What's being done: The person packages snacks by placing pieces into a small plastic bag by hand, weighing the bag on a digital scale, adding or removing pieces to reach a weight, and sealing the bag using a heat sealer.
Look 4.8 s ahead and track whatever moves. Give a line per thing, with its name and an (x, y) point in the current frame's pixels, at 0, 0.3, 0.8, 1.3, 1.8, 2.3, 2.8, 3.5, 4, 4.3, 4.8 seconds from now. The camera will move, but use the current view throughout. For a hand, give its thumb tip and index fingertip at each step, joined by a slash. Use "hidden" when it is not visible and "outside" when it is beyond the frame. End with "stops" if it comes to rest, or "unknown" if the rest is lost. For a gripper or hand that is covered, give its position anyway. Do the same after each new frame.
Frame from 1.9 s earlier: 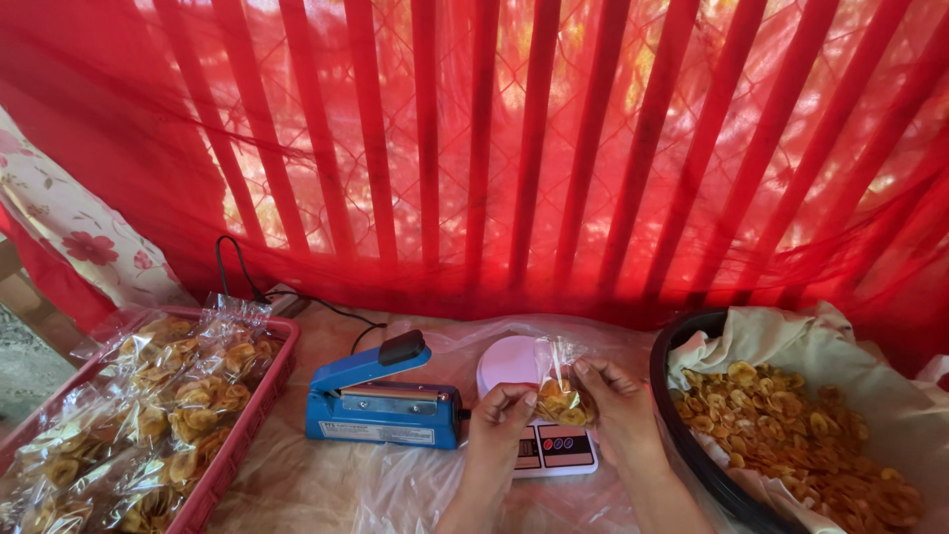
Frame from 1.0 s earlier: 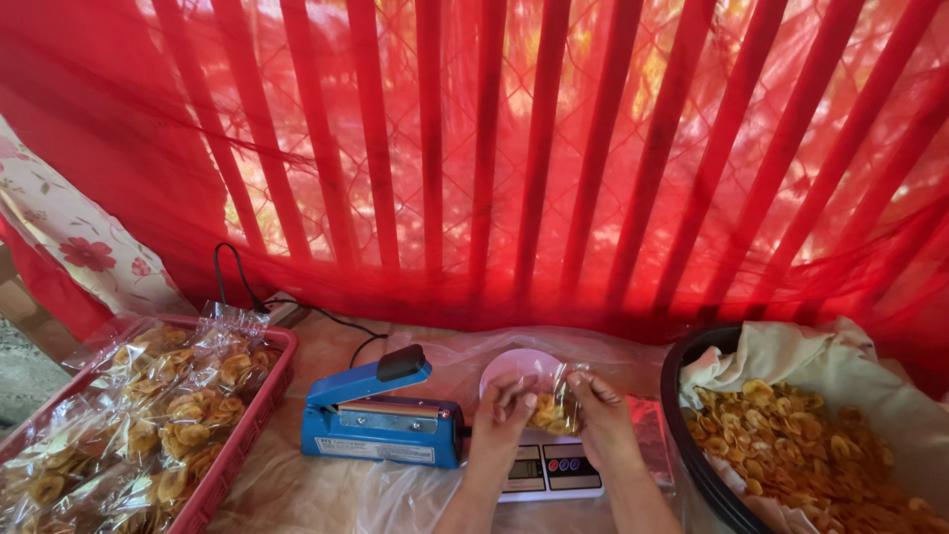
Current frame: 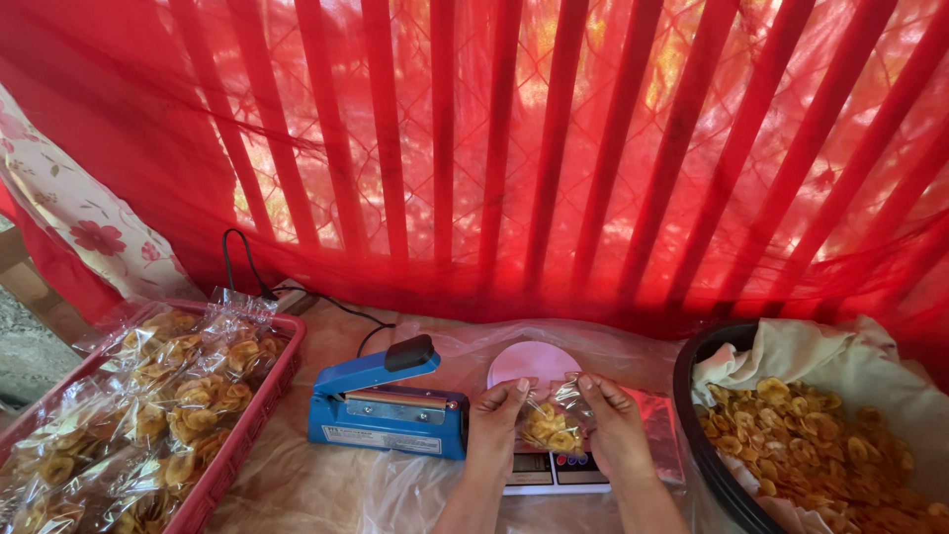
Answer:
small clear bag of banana chips: (553, 417) (575, 396) (567, 402) (560, 410) (556, 418) (404, 396) (398, 398) (406, 395) (407, 400) (410, 408) (408, 407)
left hand: (524, 384)/(536, 383) (552, 400)/(553, 378) (530, 388)/(535, 387) (535, 392)/(540, 393) (482, 400)/(492, 391) (374, 441)/(374, 420) (395, 423)/(392, 405) (394, 422)/(377, 413) (401, 422)/(375, 404) (398, 421)/(368, 402) (394, 422)/(361, 402)
right hand: (587, 383)/(573, 381) (616, 368)/(608, 367) (610, 374)/(595, 368) (597, 382)/(580, 377) (575, 371)/(561, 370) (415, 397)/(399, 385) (429, 432)/(396, 424) (457, 405)/(442, 390) (426, 378)/(409, 352) (437, 393)/(418, 367) (439, 399)/(423, 372)

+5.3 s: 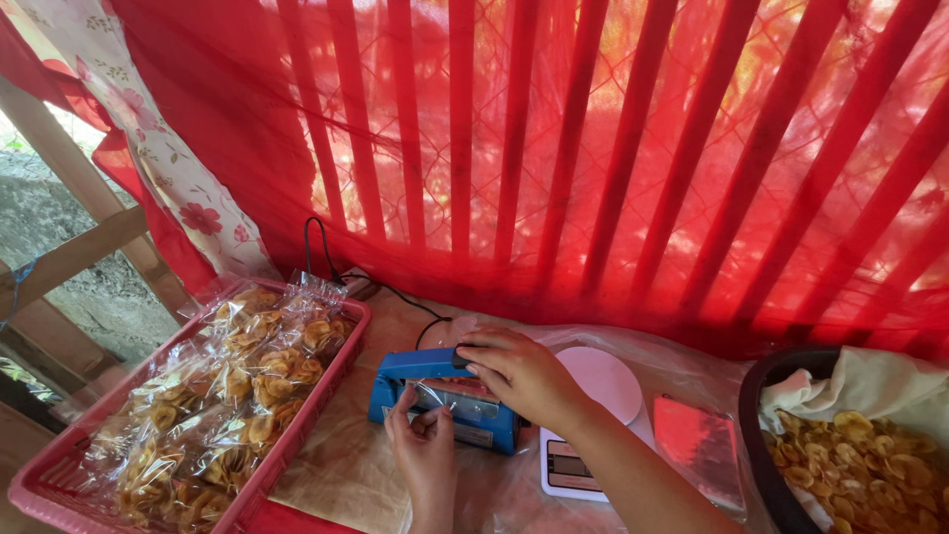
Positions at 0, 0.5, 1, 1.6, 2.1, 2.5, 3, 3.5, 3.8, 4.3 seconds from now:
right hand: (474, 373)/(460, 351) (484, 378)/(471, 359) (489, 386)/(477, 366) (484, 342)/(472, 319) (442, 390)/(426, 376) (439, 385)/(419, 374) (446, 404)/(414, 380) (461, 415)/(436, 374) (460, 414)/(437, 373) (449, 405)/(413, 377)

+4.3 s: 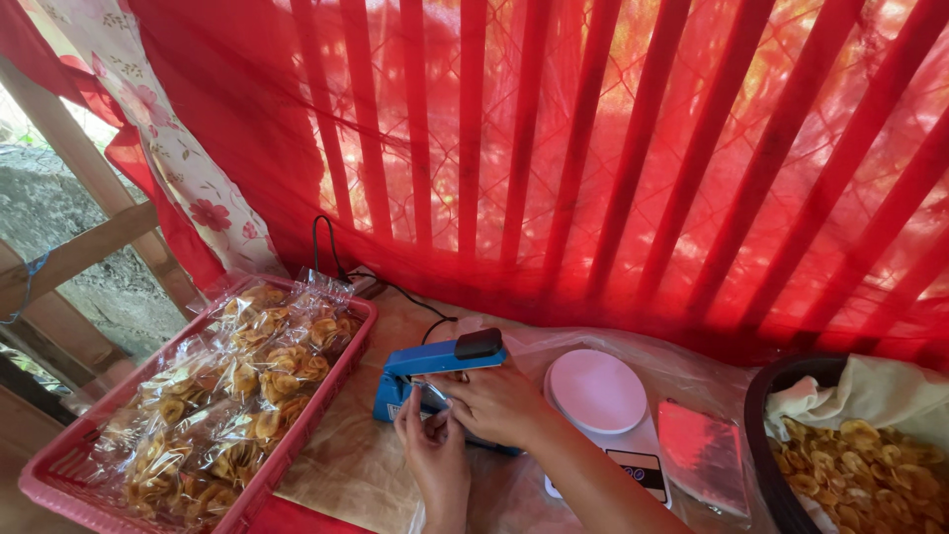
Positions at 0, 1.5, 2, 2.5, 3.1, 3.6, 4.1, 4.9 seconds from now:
small clear bag of banana chips: (448, 389) (464, 401) (465, 396) (465, 393) (464, 394) (465, 395) (465, 384) (460, 392)
left hand: (453, 412)/(417, 387) (451, 412)/(415, 389) (453, 405)/(435, 388) (461, 399)/(447, 392) (462, 405)/(436, 393) (461, 406)/(431, 390) (459, 394)/(431, 381) (459, 392)/(426, 382)
right hand: (454, 404)/(418, 375) (509, 399)/(505, 373) (505, 392)/(493, 371) (508, 388)/(495, 370) (507, 394)/(495, 371) (498, 384)/(486, 358) (486, 359)/(471, 336) (494, 395)/(485, 365)

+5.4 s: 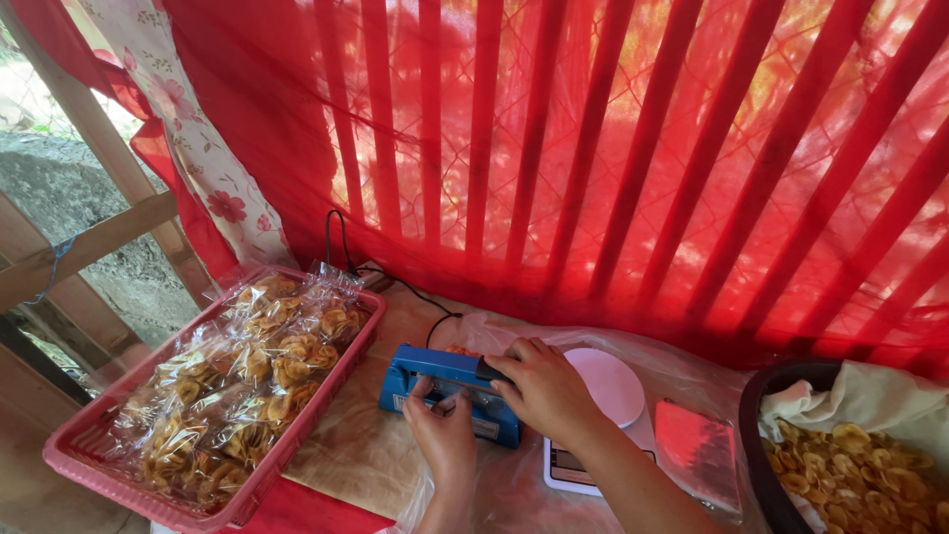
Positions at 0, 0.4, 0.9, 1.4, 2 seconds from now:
left hand: (462, 389)/(428, 376) (439, 391)/(432, 389) (463, 388)/(470, 399) (463, 389)/(466, 404) (469, 376)/(479, 388)
right hand: (495, 388)/(488, 360) (492, 389)/(490, 364) (500, 387)/(494, 361) (499, 390)/(493, 363) (494, 363)/(498, 313)

